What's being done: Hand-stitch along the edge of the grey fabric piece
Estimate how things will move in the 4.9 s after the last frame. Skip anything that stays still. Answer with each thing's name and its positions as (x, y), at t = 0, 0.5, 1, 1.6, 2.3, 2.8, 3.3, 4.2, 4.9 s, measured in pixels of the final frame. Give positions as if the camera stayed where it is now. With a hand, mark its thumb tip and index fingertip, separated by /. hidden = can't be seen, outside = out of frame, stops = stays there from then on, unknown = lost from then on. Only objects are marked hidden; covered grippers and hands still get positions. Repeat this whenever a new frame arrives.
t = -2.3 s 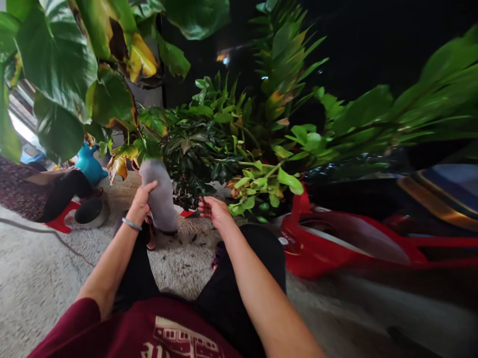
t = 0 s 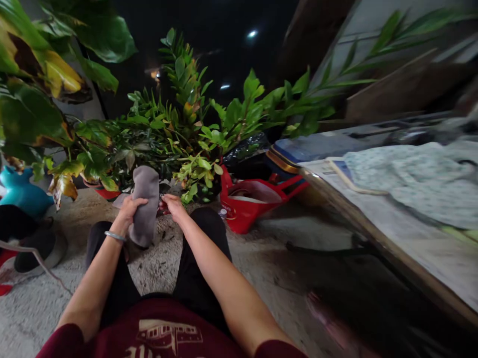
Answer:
grey fabric piece: (145, 205) (142, 210) (131, 205) (117, 199) (116, 209) (108, 190) (111, 179) (157, 200) (140, 182)
right hand: (160, 198)/(160, 201) (160, 198)/(159, 200) (160, 198)/(160, 200) (155, 178)/(156, 181) (150, 181)/(151, 180) (151, 189)/(152, 184) (155, 192)/(154, 186) (158, 194)/(156, 193) (161, 196)/(160, 194)

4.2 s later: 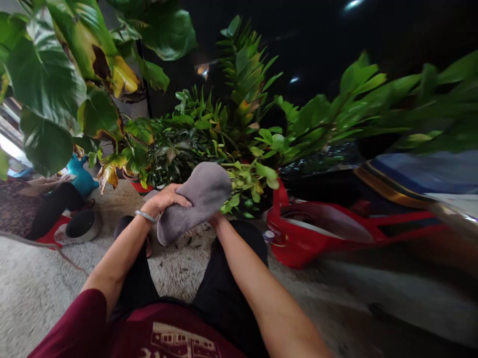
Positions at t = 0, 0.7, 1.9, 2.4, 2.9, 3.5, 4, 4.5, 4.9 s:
grey fabric piece: (194, 202) (179, 180) (150, 182) (163, 206) (170, 239) (167, 233) (172, 230) (171, 236) (183, 239)
left hand: (191, 203)/(193, 195) (170, 188)/(177, 178) (140, 175)/(144, 175) (150, 181)/(155, 185) (164, 215)/(168, 219) (172, 223)/(170, 224) (171, 240)/(171, 233) (172, 239)/(175, 232) (174, 208)/(175, 199)
right hand: (193, 195)/(191, 193) (197, 198)/(196, 195) (198, 199)/(197, 195) (198, 198)/(196, 197) (198, 199)/(199, 194) (200, 199)/(198, 196) (176, 218)/(176, 206) (177, 225)/(175, 199) (179, 230)/(180, 224)

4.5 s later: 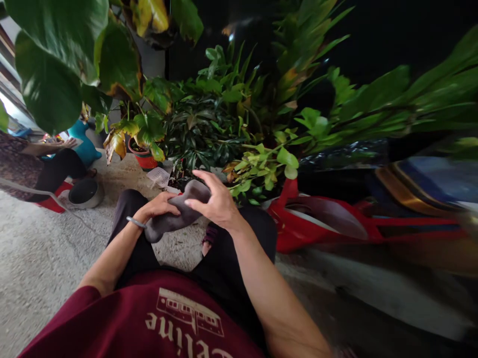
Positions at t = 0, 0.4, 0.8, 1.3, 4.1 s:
grey fabric piece: (179, 211) (192, 214) (186, 204) (191, 198) (194, 170)
left hand: (179, 213)/(182, 207) (186, 183)/(188, 174) (174, 183)/(176, 179) (167, 172)/(170, 174) (179, 178)/(181, 174)
right hand: (188, 200)/(190, 175) (189, 206)/(189, 200) (184, 208)/(185, 199) (190, 191)/(193, 186) (192, 166)/(194, 163)

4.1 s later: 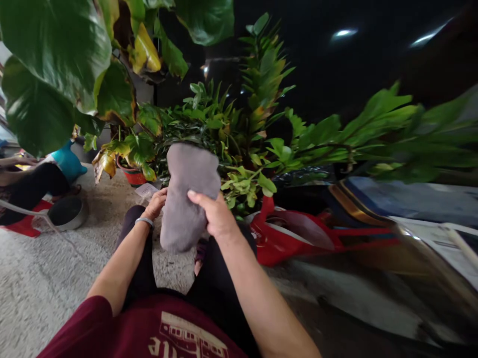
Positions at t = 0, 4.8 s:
grey fabric piece: (188, 195) (147, 169)
right hand: (187, 192)/(187, 187) (145, 172)/(147, 168)

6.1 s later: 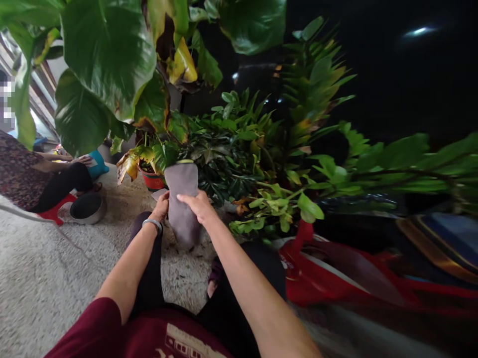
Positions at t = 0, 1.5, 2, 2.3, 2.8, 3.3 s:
grey fabric piece: (183, 204) (215, 218) (204, 244) (226, 208) (248, 177) (250, 188)
left hand: (178, 200)/(176, 198) (188, 201)/(185, 200) stops
right hand: (176, 196)/(179, 192) (212, 211)/(215, 205) (210, 224)/(211, 222) (223, 201)/(229, 200) (240, 186)/(244, 182) (253, 188)/(253, 184)

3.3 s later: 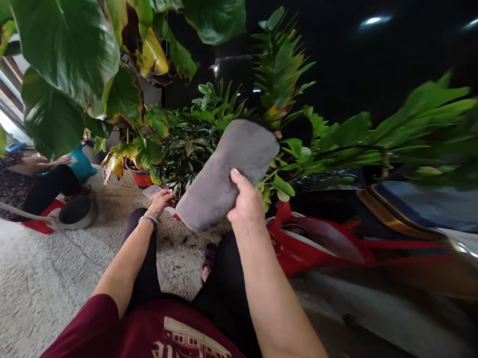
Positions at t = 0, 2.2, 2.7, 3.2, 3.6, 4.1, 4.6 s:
grey fabric piece: (226, 175) (191, 225) (191, 225) (191, 224) (206, 190) (182, 239) (172, 223)
left hand: (176, 195)/(172, 194) (176, 197)/(172, 196) (174, 197)/(171, 196) (175, 197)/(171, 197) (177, 199)/(173, 198) (158, 187)/(155, 186) (163, 189)/(163, 180)
right hand: (228, 174)/(229, 171) (196, 208)/(197, 207) unknown

